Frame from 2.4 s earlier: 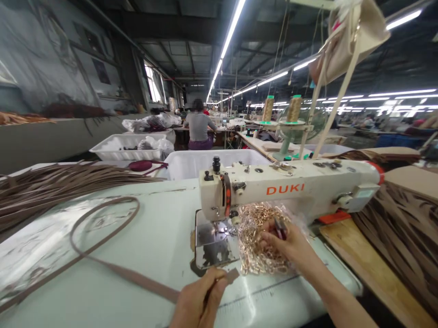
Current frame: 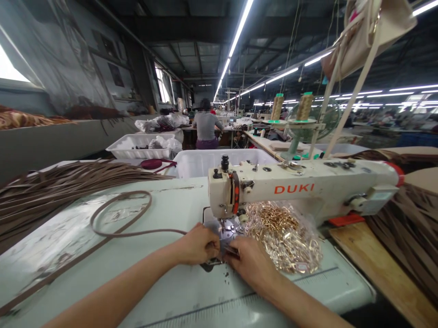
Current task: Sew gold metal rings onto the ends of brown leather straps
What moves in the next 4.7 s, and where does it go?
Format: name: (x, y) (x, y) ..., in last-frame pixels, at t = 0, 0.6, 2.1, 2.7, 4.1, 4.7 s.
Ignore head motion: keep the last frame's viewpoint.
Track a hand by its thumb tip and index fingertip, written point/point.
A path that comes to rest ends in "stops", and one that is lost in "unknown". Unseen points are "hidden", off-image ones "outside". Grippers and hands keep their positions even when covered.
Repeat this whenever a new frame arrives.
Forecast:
brown leather strap: (113, 200) (124, 196) (164, 183) (146, 186) (144, 187) (136, 187)
left hand: (215, 254)/(216, 258) (217, 248)/(222, 248) (218, 231)/(229, 225) (218, 233)/(226, 232) (218, 227)/(219, 230) (215, 227)/(220, 226)
right hand: (225, 256)/(229, 260) (228, 248)/(222, 253) unknown

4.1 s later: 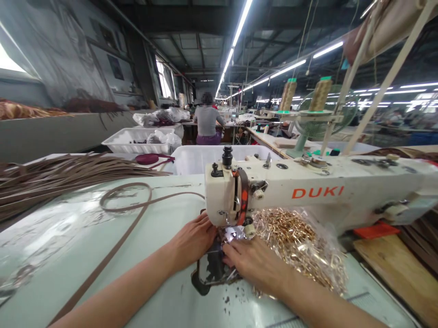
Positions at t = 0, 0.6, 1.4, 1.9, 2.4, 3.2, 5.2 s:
brown leather strap: (127, 186) (114, 185) (126, 187) (123, 187) (123, 187) (136, 189) (149, 261)
left hand: (217, 236)/(219, 238) (214, 236)/(220, 234) (219, 242)/(222, 234) (217, 235)/(221, 234) (218, 234)/(221, 233) (218, 235)/(220, 236) (222, 299)/(230, 258)
right hand: (229, 261)/(229, 256) (244, 258)/(230, 257) (237, 236)/(235, 232) (243, 232)/(239, 240) (245, 232)/(242, 242) (241, 237)/(243, 237) (242, 255)/(234, 259)

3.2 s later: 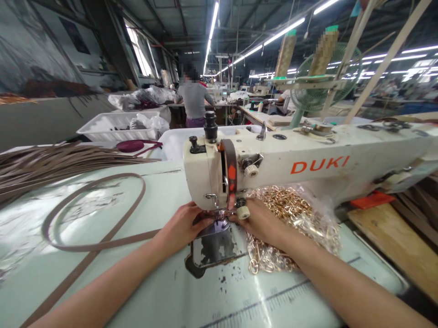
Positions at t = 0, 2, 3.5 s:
brown leather strap: (106, 179) (136, 253) hidden
left hand: (212, 219)/(214, 219) (219, 279)/(225, 240) unknown
right hand: (236, 219)/(238, 218) (238, 237)/(229, 241) (234, 229)/(237, 235)

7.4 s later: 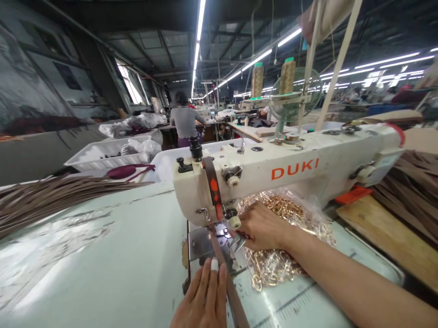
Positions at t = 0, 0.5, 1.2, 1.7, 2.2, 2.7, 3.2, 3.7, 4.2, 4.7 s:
brown leather strap: (219, 253) (219, 253) (218, 253) (219, 250) (217, 248) (215, 245) (209, 232) (210, 231) (172, 204) (159, 212)
dark thread snips: (237, 243) (237, 243) (237, 242) (238, 242) (241, 236) (242, 235) (243, 235) (241, 234) stops
left hand: (223, 300)/(224, 272) (222, 306)/(225, 273) (223, 317)/(228, 274) (220, 314)/(225, 275) unknown
right hand: (235, 234)/(246, 236) (235, 233)/(246, 237) (234, 234)/(245, 238) (241, 240)/(244, 239) (241, 234)/(245, 236) (239, 233)/(246, 237) (244, 234)/(246, 236) (243, 234)/(245, 235) stops

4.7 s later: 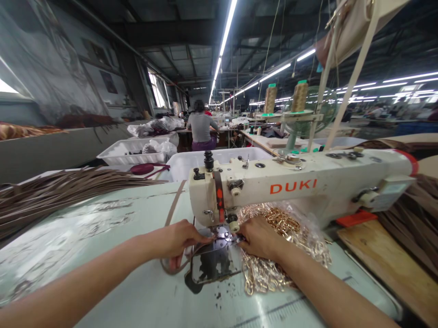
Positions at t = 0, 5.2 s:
dark thread snips: (238, 239) outside
right hand: (240, 239)/(243, 240) (264, 320)/outside

